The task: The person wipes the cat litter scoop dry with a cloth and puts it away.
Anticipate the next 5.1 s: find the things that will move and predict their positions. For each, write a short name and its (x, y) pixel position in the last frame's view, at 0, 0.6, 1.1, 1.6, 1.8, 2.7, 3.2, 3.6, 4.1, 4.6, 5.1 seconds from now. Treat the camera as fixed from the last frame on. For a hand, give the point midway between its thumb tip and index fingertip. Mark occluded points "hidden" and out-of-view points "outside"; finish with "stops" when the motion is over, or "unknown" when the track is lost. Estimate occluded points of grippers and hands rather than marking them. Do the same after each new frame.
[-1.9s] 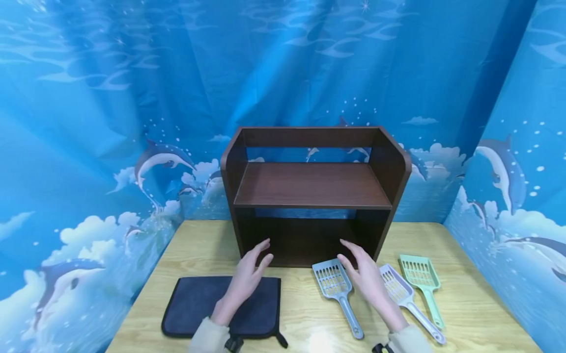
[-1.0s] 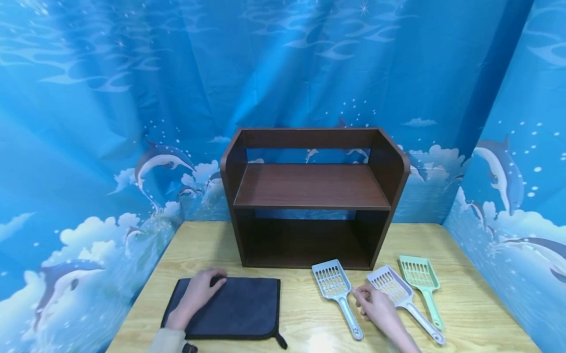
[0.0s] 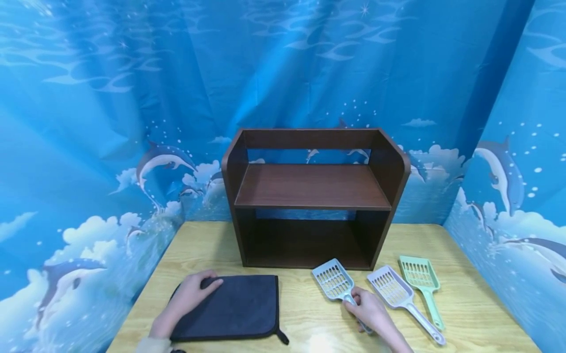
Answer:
dark gray cloth: (226, 307) (223, 291) (212, 283) (223, 281) (235, 275) (247, 273) (260, 258) (265, 255) (270, 257) stops
light blue litter scoop: (341, 290) (338, 276) (337, 270) (332, 270) (332, 268) (320, 267) (309, 273) (311, 266) (312, 267) (313, 266) (319, 260)
left hand: (220, 281) (207, 266) (204, 254) (213, 247) (220, 245) (263, 242) (294, 242) (316, 256) (318, 256) (315, 249) (314, 265)
right hand: (347, 304) (343, 288) (342, 283) (344, 278) (344, 276) (328, 278) (315, 281) (316, 274) (317, 274) (317, 273) (324, 268)

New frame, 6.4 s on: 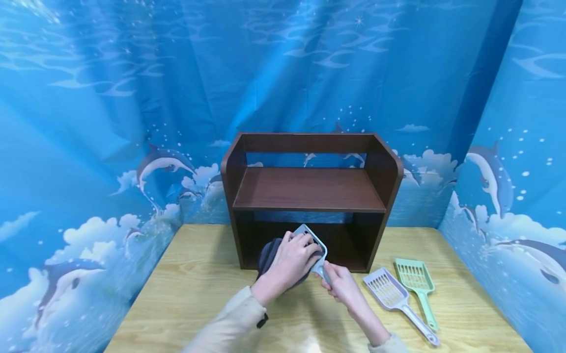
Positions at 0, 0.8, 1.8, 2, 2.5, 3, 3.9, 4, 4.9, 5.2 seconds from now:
dark gray cloth: (273, 261) (274, 263) (269, 266) (279, 272) (280, 272) (280, 272) (280, 278) (279, 278) (275, 267) (275, 267)
light blue litter scoop: (316, 261) (316, 261) (317, 260) (317, 258) (319, 261) (322, 258) (319, 259) (319, 260) (316, 270) (311, 275)
left hand: (320, 252) (316, 250) (304, 245) (314, 254) (297, 237) (286, 235) (287, 237) (286, 238) (298, 236) (313, 249)
right hand: (319, 269) (319, 269) (321, 268) (321, 267) (324, 271) (329, 268) (328, 269) (328, 269) (329, 277) (323, 277)

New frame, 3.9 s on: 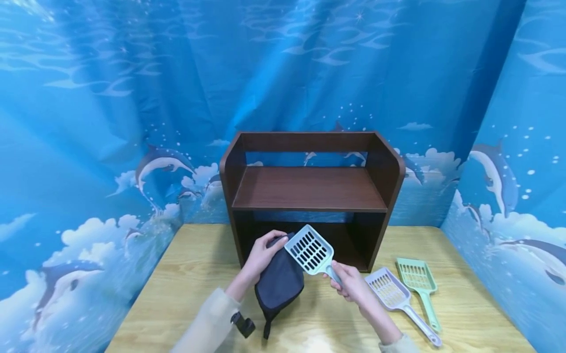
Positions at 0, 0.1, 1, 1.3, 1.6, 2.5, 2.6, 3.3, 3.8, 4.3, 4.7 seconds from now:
dark gray cloth: (280, 278) (279, 279) (275, 268) (274, 268) (295, 258) (271, 265) (271, 265) (276, 266) (290, 268) (294, 268) (305, 271)
light blue litter scoop: (319, 260) (319, 260) (316, 271) (311, 276) (305, 279) (311, 274) (309, 276) (312, 270) (316, 257) (322, 253) (321, 252)
left hand: (287, 238) (286, 239) (298, 236) (313, 249) (321, 258) (302, 244) (308, 247) (304, 235) (290, 225) (285, 233) (292, 241)
right hand: (328, 270) (328, 270) (329, 278) (323, 278) (321, 281) (324, 276) (321, 277) (326, 274) (328, 265) (328, 266) (324, 264)

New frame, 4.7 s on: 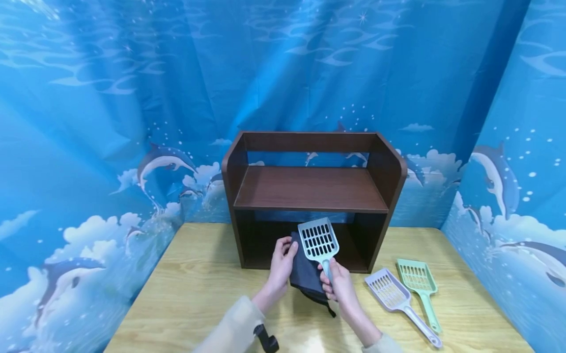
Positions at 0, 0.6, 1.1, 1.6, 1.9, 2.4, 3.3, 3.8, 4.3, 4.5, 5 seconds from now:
dark gray cloth: (306, 271) (299, 269) (308, 275) (294, 270) (286, 274) (287, 274) (281, 268) (279, 271) (277, 277) (275, 278) (270, 281)
light blue litter scoop: (322, 252) (319, 260) (319, 252) (316, 258) (313, 267) (315, 269) (315, 273) (322, 248) (310, 207) (301, 193) (275, 176)
left hand: (293, 241) (287, 234) (293, 243) (284, 234) (287, 234) (290, 238) (285, 231) (279, 235) (278, 242) (276, 243) (272, 245)
right hand: (325, 264) (325, 275) (322, 265) (324, 271) (323, 280) (328, 279) (326, 283) (334, 258) (320, 221) (309, 207) (278, 186)

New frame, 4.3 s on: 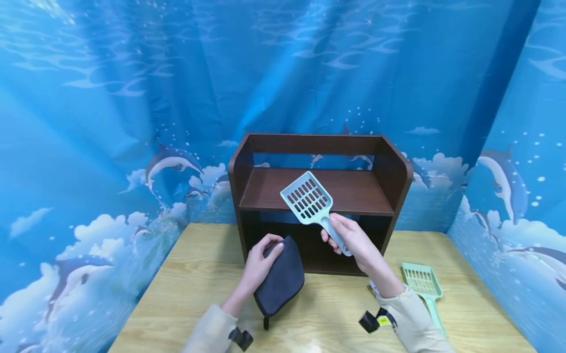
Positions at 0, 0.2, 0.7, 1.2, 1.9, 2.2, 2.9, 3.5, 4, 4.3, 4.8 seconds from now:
light blue litter scoop: (316, 209) (306, 195) (280, 177) (275, 180) (269, 182) stops
lavender litter scoop: (377, 290) (377, 290) (377, 290) (377, 290) (377, 290) (377, 290) (377, 290) (377, 290) (397, 300) (399, 301) (401, 304)
right hand: (325, 223) (314, 208) (283, 187) (275, 187) (272, 184) (288, 177) (358, 228) (397, 271) (408, 300) (410, 309) (410, 320)

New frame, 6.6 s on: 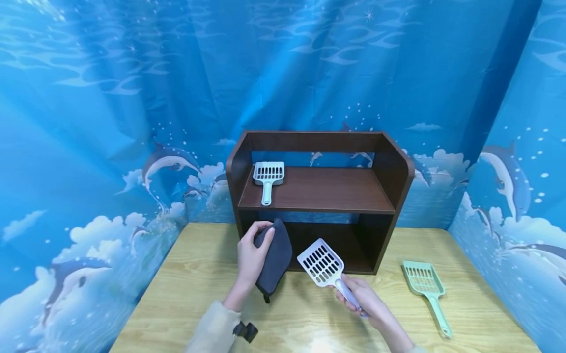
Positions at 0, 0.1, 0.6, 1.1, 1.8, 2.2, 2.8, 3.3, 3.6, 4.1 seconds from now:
dark gray cloth: (275, 257) (278, 255) (284, 255) (276, 258) (273, 268) (275, 266) (275, 269) (284, 264) (280, 250) (289, 249)
lavender litter scoop: (330, 274) (325, 273) (319, 270) (316, 273) (323, 268) (316, 272) (324, 265) stops
left hand: (274, 228) (280, 227) (318, 262) (309, 256) (298, 252) (302, 243) (300, 251) (305, 234) (316, 244) (327, 260)
right hand: (335, 283) (331, 282) (322, 276) (320, 277) (327, 273) (321, 277) (331, 270) (328, 270) (325, 270) (330, 268)

